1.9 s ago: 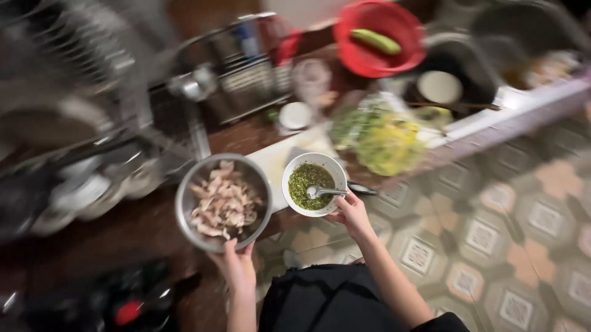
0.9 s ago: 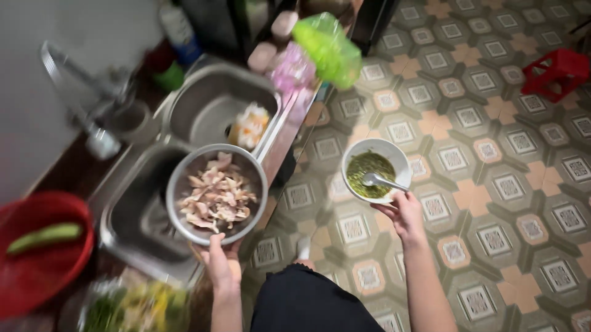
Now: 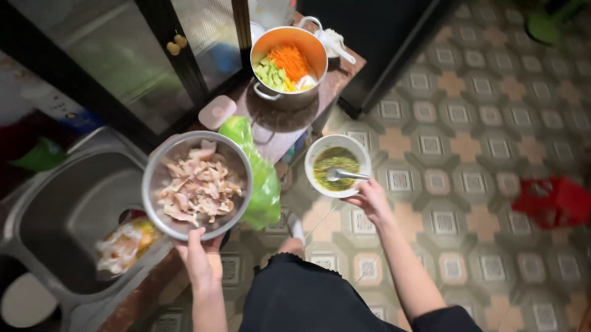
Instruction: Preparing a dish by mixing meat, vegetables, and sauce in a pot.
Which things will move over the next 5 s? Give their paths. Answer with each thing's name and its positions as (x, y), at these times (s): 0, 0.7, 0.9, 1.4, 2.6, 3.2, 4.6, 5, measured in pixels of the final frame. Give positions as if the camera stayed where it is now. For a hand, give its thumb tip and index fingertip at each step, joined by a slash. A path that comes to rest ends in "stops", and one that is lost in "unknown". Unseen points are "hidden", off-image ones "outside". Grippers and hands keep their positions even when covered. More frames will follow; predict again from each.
stainless steel bowl: (198, 185) (201, 160) (215, 156) (243, 135) (271, 36) (279, 30) (290, 25) (260, 54)
white bowl of green sauce: (337, 166) (270, 123) (266, 125) (274, 123) (261, 126) stops
metal spoon: (344, 174) (279, 132) (275, 132) (279, 133) (270, 134) stops
pile of sliced meat: (199, 185) (199, 170) (212, 167) (238, 150) (262, 55) (274, 59) (303, 75) (300, 74)
left hand: (201, 230)/(172, 217) (229, 190)/(193, 200) (244, 181)/(211, 197) (274, 158)/(242, 177) (274, 67)/(251, 62) (290, 55)/(268, 49) (297, 63)/(287, 36) (269, 90)/(258, 73)
right hand: (356, 183)/(355, 172) (291, 131)/(283, 121) (287, 130)/(277, 120) (287, 132)/(278, 129) (293, 10)/outside (277, 59)/(263, 48) (299, 54)/(287, 50) (306, 36)/(299, 38)

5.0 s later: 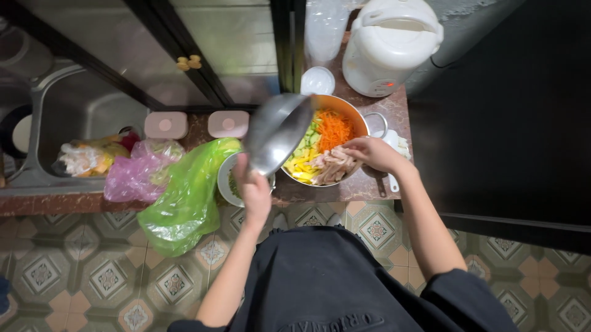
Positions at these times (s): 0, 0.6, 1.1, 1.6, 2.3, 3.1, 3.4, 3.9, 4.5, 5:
stainless steel bowl: (278, 136) (65, 221) (59, 265) (106, 249) (80, 271) (116, 219) (126, 194) (135, 157) (77, 192) outside
green plastic bag: (187, 198) (187, 198) (191, 182) (188, 151) (181, 165) (207, 141) (203, 137) (193, 136) stops
left hand: (255, 172)/(250, 154) (107, 257)/(100, 242) (95, 296)/(74, 296) (129, 282)/(109, 287) (113, 300)/(95, 303) (137, 249)/(124, 247) (152, 221)/(130, 224) (154, 185)/(135, 191) (110, 216)/(107, 206) outside
right hand: (348, 154)/(344, 147) (265, 219)/(254, 210) (204, 193)/(182, 184) (191, 132)/(194, 130) (204, 194)/(160, 188) (199, 158)/(183, 151) (195, 169)/(180, 147) (202, 164)/(202, 154) (279, 185)/(275, 177) (209, 155)/(207, 151)

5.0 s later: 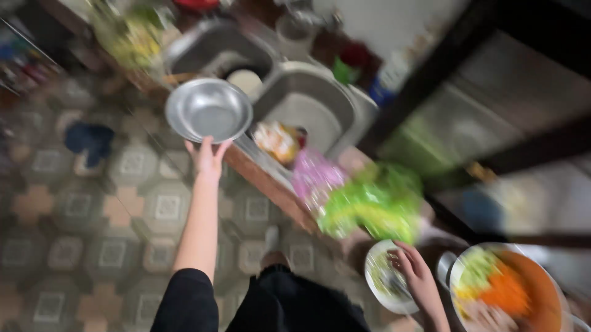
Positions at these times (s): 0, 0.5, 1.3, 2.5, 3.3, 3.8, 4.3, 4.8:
stainless steel bowl: (209, 112) (233, 66) (241, 78) hidden (298, 131) stops
white bowl of green sauce: (393, 277) (393, 277) (393, 277) (376, 274) (480, 315) outside (540, 324) (538, 320)
metal spoon: (395, 281) (395, 281) (395, 281) (384, 290) outside outside outside outside
left hand: (211, 140)/(187, 136) (225, 84)/(216, 85) (226, 95)/(225, 96) (353, 263)/(355, 257) (448, 285)/(439, 268) (518, 305)/(499, 280) (517, 296)/(493, 273) (518, 293)/(483, 266)
right hand: (401, 254)/(394, 243) (349, 217)/(348, 208) (378, 291)/(379, 280) outside outside outside outside outside

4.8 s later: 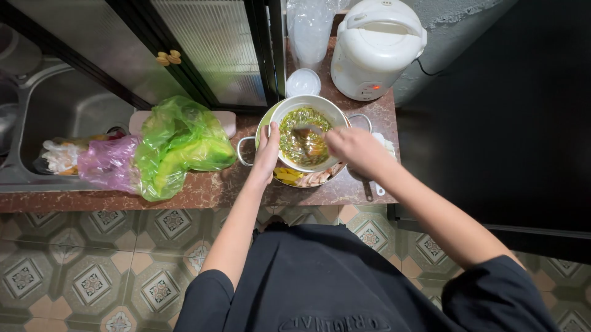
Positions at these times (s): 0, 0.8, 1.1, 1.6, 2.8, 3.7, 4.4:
white bowl of green sauce: (308, 134) (301, 143) (308, 144) (311, 140) (298, 132) (297, 126) (294, 126)
metal spoon: (312, 130) (318, 152) (305, 153) (318, 132) (321, 147) (320, 141) (289, 141)
left hand: (274, 125)/(267, 123) (266, 136)/(267, 129) (272, 137)/(271, 128) (275, 133)/(276, 126) (261, 132)/(254, 130) (261, 121)/(268, 119) (260, 116)/(267, 115)
right hand: (330, 151)/(330, 141) (342, 157)/(345, 149) (317, 159)/(317, 152) (332, 147)/(323, 132) (397, 108)/(387, 100) (340, 168)/(327, 129) (324, 152)/(307, 136)

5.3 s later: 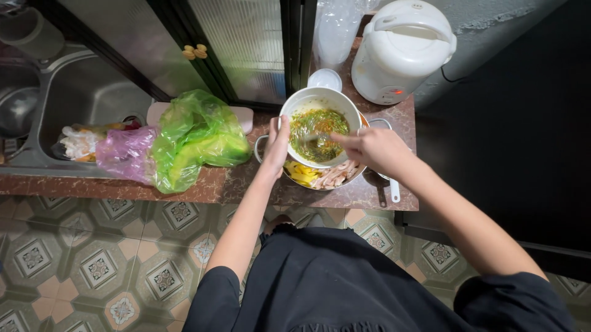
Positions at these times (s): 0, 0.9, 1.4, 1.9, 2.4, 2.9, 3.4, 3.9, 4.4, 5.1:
white bowl of green sauce: (319, 128) (326, 133) (326, 134) (325, 131) (320, 129) (315, 129) (305, 134) (266, 131) (261, 134) (282, 126)
metal spoon: (319, 136) (309, 134) (328, 126) (316, 139) (327, 142) (340, 124) (332, 142) (350, 143) (333, 123) (353, 127)
left hand: (284, 117)/(292, 117) (291, 119)/(295, 114) (292, 119)/(294, 113) (289, 117)/(296, 118) (285, 117)/(292, 120) (282, 116)/(285, 117) (274, 122)/(276, 124) (231, 129)/(230, 124) (224, 134)/(227, 128) (247, 125)/(244, 120)
right hand: (347, 150)/(330, 135) (334, 147)/(318, 131) (337, 134)/(327, 124) (340, 149)/(330, 141) (350, 150)/(337, 141) (359, 130)/(352, 122) (350, 133)/(344, 136) (369, 134)/(363, 136) (353, 121)/(348, 119) (368, 137)/(363, 127)

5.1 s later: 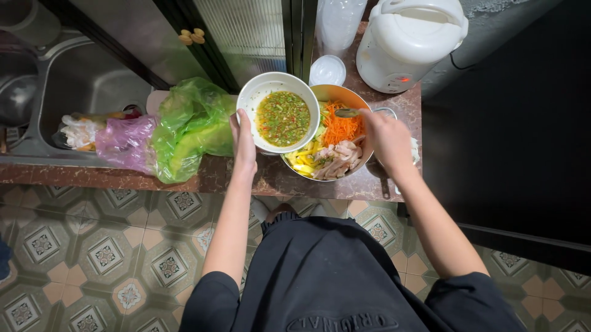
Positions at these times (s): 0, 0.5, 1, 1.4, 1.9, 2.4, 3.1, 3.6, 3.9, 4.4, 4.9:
white bowl of green sauce: (278, 113) (294, 118) (281, 114) (263, 108) (263, 112) (273, 108) (302, 117) (278, 113) (267, 117) (266, 122) (261, 123)
metal spoon: (351, 113) (324, 116) (320, 125) (340, 144) (342, 104) (346, 115) (330, 122) (346, 127) (336, 124) (359, 147) (329, 107)
left hand: (240, 112)/(239, 107) (258, 110)/(263, 111) (246, 110)/(247, 107) (227, 110)/(229, 107) (225, 114)/(229, 110) (236, 108)/(232, 105) (266, 110)/(269, 108) (244, 110)/(238, 110) (233, 116)/(224, 115) (229, 124)/(230, 119) (224, 126)/(227, 120)
right hand: (366, 123)/(361, 112) (337, 116)/(332, 109) (343, 116)/(335, 117) (357, 136)/(352, 137) (361, 104)/(356, 101) (366, 130)/(359, 118) (339, 117)/(336, 117) (363, 117)/(359, 120) (355, 119)/(353, 119) (378, 141)/(376, 140) (347, 117)/(345, 109)

